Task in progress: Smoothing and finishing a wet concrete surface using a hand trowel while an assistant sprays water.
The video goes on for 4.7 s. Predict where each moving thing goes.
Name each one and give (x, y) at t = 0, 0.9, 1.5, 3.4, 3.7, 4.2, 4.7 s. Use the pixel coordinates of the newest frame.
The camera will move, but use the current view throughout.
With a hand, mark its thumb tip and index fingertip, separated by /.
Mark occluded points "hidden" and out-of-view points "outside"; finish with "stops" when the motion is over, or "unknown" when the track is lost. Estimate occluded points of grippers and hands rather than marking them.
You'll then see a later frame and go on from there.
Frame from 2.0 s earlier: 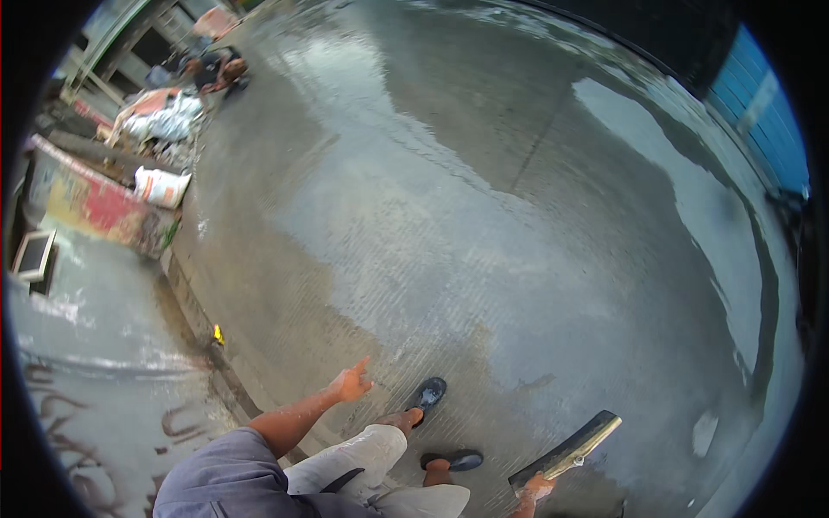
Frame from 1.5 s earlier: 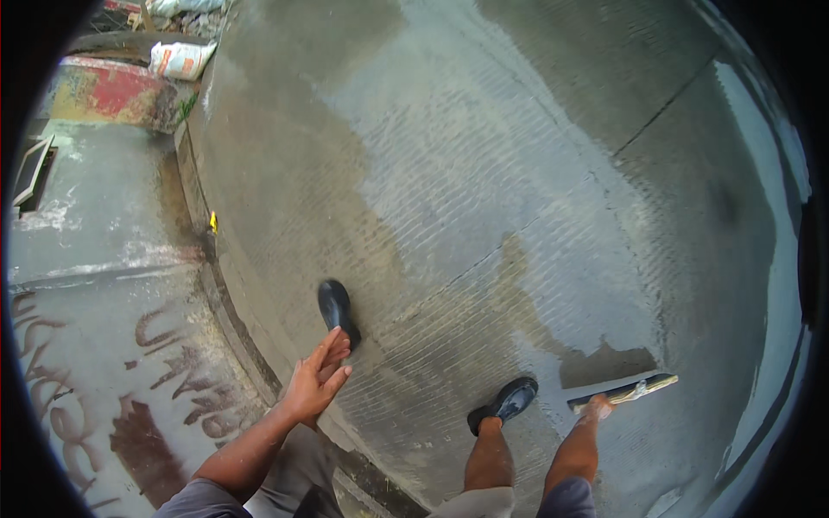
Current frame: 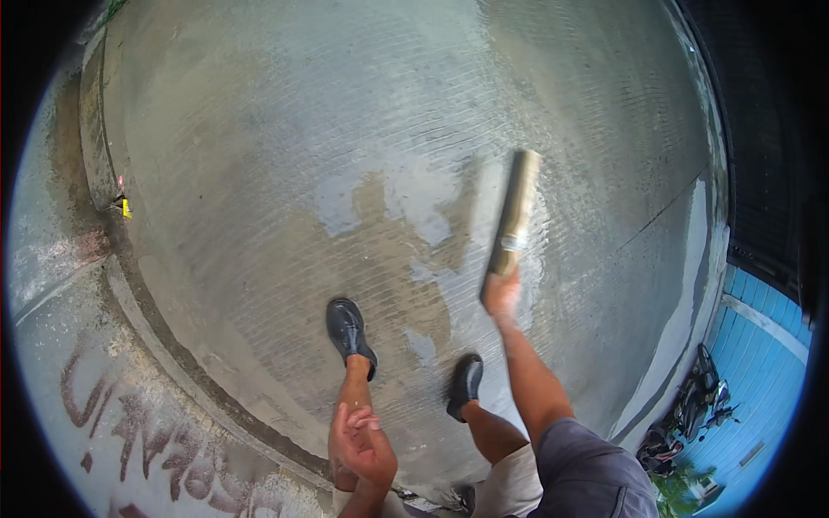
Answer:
hand squeegee with black rubber blade: (513, 227) (264, 240) (265, 338) (450, 53) (280, 142) (188, 331) (238, 25)
left hand: (373, 424)/(341, 407) (293, 477)/(273, 463) (254, 500)/(239, 491) (318, 328)/(280, 307) (232, 424)/(218, 413) (282, 484)/(270, 482) (357, 461)/(324, 461)
right hand: (491, 277)/(506, 261) (294, 283)/(293, 260) (316, 381)/(309, 355) (458, 81)/(465, 59) (297, 174)/(294, 144) (205, 340)/(194, 321) (288, 35)/(276, 12)

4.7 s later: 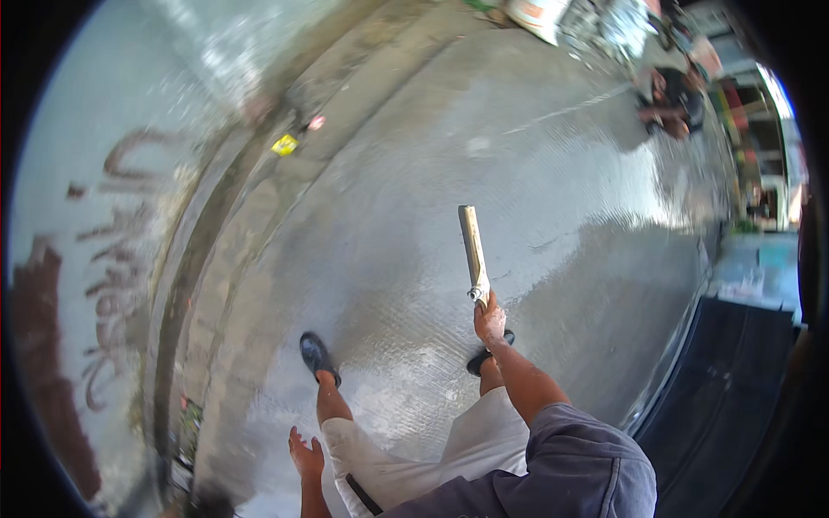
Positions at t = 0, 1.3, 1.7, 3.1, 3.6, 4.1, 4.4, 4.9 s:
hand squeegee with black rubber blade: (477, 269) (491, 246) (340, 178) (366, 76) (322, 84) (464, 251) (571, 331) (556, 357)
left hand: (314, 444)/(294, 430) (389, 286)/(380, 265) (287, 263)/(274, 246) (274, 310)/(248, 321) (533, 287)/(520, 311) (655, 235)/(655, 247) (666, 226)/(664, 231) (676, 306)/(671, 312)
right hand: (477, 311)/(487, 292) (477, 258)/(494, 254) (337, 201)/(347, 189) (414, 94)/(419, 72) (335, 88)/(315, 80) (471, 215)/(450, 225) (579, 287)/(565, 302) (570, 325)/(560, 327)

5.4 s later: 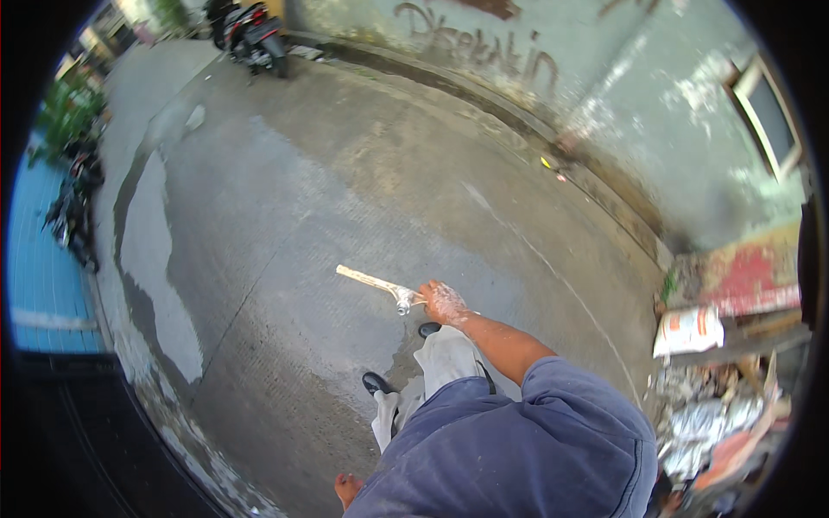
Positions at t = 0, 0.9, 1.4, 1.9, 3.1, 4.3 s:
hand squeegee with black rubber blade: (395, 290) (499, 441) (496, 327) (503, 277) (415, 91) (340, 91)
left hand: (345, 471)/(336, 468) (322, 408)/(317, 392) (274, 312)/(268, 304) (335, 176)/(338, 167) (375, 75)/(374, 74) (357, 54)/(353, 54)
right hand: (426, 306)/(423, 295) (491, 459)/(501, 455) (488, 343)/(500, 342) (493, 281)/(503, 288) (415, 94)/(417, 96) (349, 92)/(350, 90)

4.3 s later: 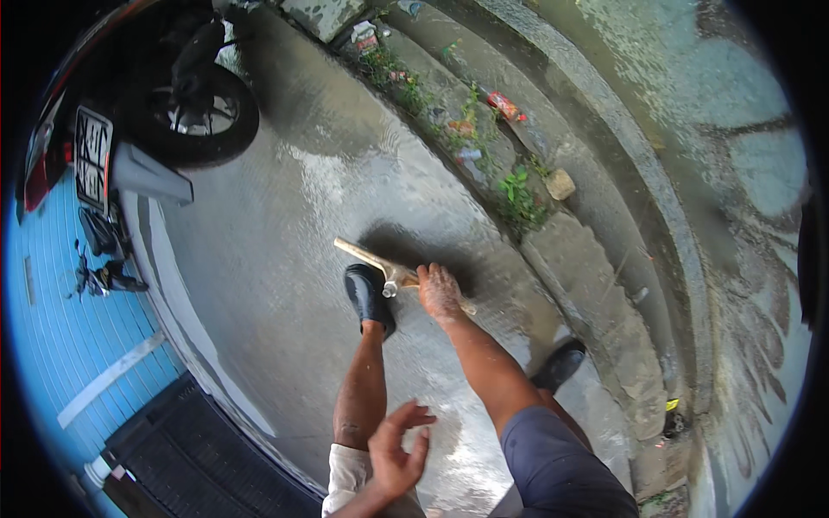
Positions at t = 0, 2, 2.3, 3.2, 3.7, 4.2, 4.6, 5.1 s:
hand squeegee with black rubber blade: (400, 273) (501, 349) (437, 485) (551, 427) (515, 509) outside outside outside
left hand: (422, 430)/(411, 403) (322, 380)/(329, 367) (347, 426)/(361, 421) (504, 497)/(517, 490) (609, 483)/(626, 462) outside/(583, 510) outside outside
right hand: (424, 280)/(429, 269) (474, 372)/(490, 374) (427, 482)/(426, 483) (520, 432)/(516, 432) (501, 511)/(498, 509) outside outside outside

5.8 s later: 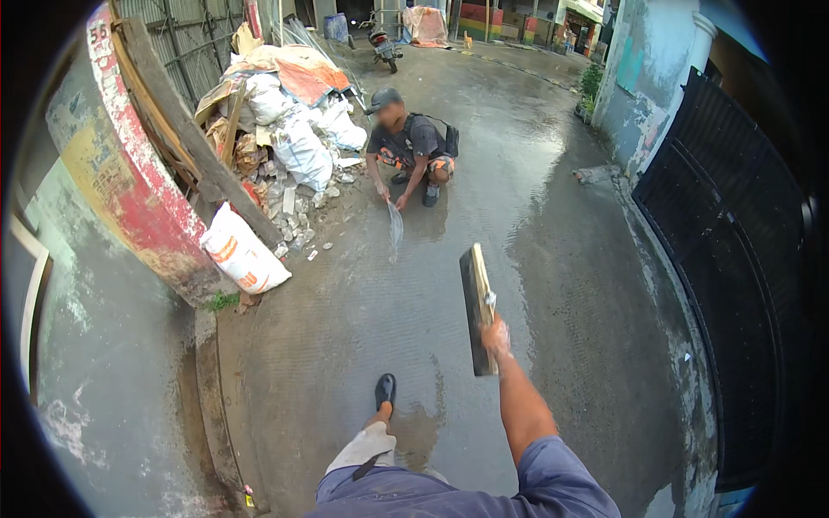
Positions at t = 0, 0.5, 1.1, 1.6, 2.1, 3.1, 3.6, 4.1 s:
hand squeegee with black rubber blade: (481, 308) (538, 430) (588, 261) (585, 204) (588, 184) (572, 127) (565, 92) (550, 74)
left hand: (228, 457)/(222, 451) (372, 255)/(367, 247) (413, 263)/(404, 266) (464, 169)/(457, 170) (494, 143)/(489, 143) (513, 63)/(510, 62) (500, 88)/(495, 91) (499, 74)/(494, 77)
right hand: (483, 328)/(492, 318) (523, 422)/(532, 418) (587, 268)/(596, 268) (583, 207)/(592, 208) (585, 181)/(591, 186) (570, 126)/(574, 129) (564, 92)/(568, 94) (552, 74)/(553, 75)

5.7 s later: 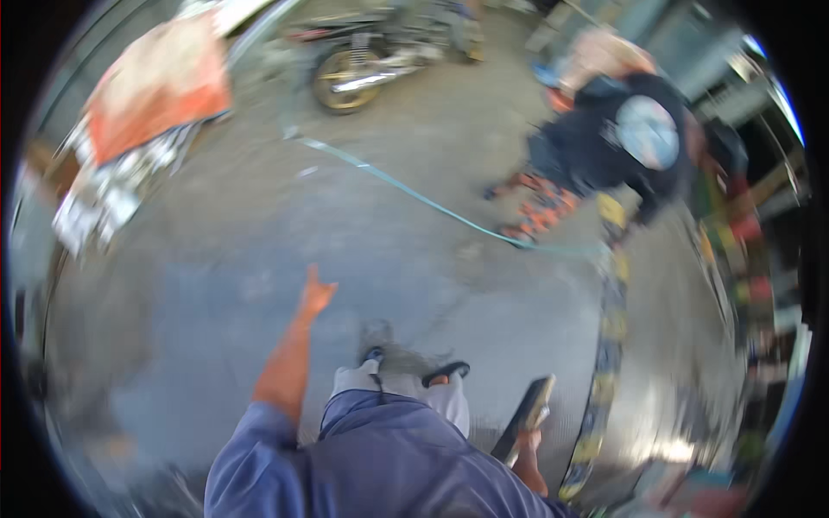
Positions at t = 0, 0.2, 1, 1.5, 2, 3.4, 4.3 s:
hand squeegee with black rubber blade: (526, 420) (535, 429) (595, 405) (627, 398) (616, 359) (580, 328) (586, 306)
left hand: (360, 285)/(341, 265) (362, 313)/(348, 290) (487, 302)/(480, 281) (568, 275)/(563, 260) (553, 334)/(545, 310) (558, 332)/(550, 311) (540, 292)/(522, 277)
right hand: (521, 440)/(529, 442) (530, 437)/(535, 438) (589, 408)/(591, 415) (622, 401)/(623, 405) (614, 365)/(613, 366) (573, 329)/(580, 333) (582, 306)/(587, 309)

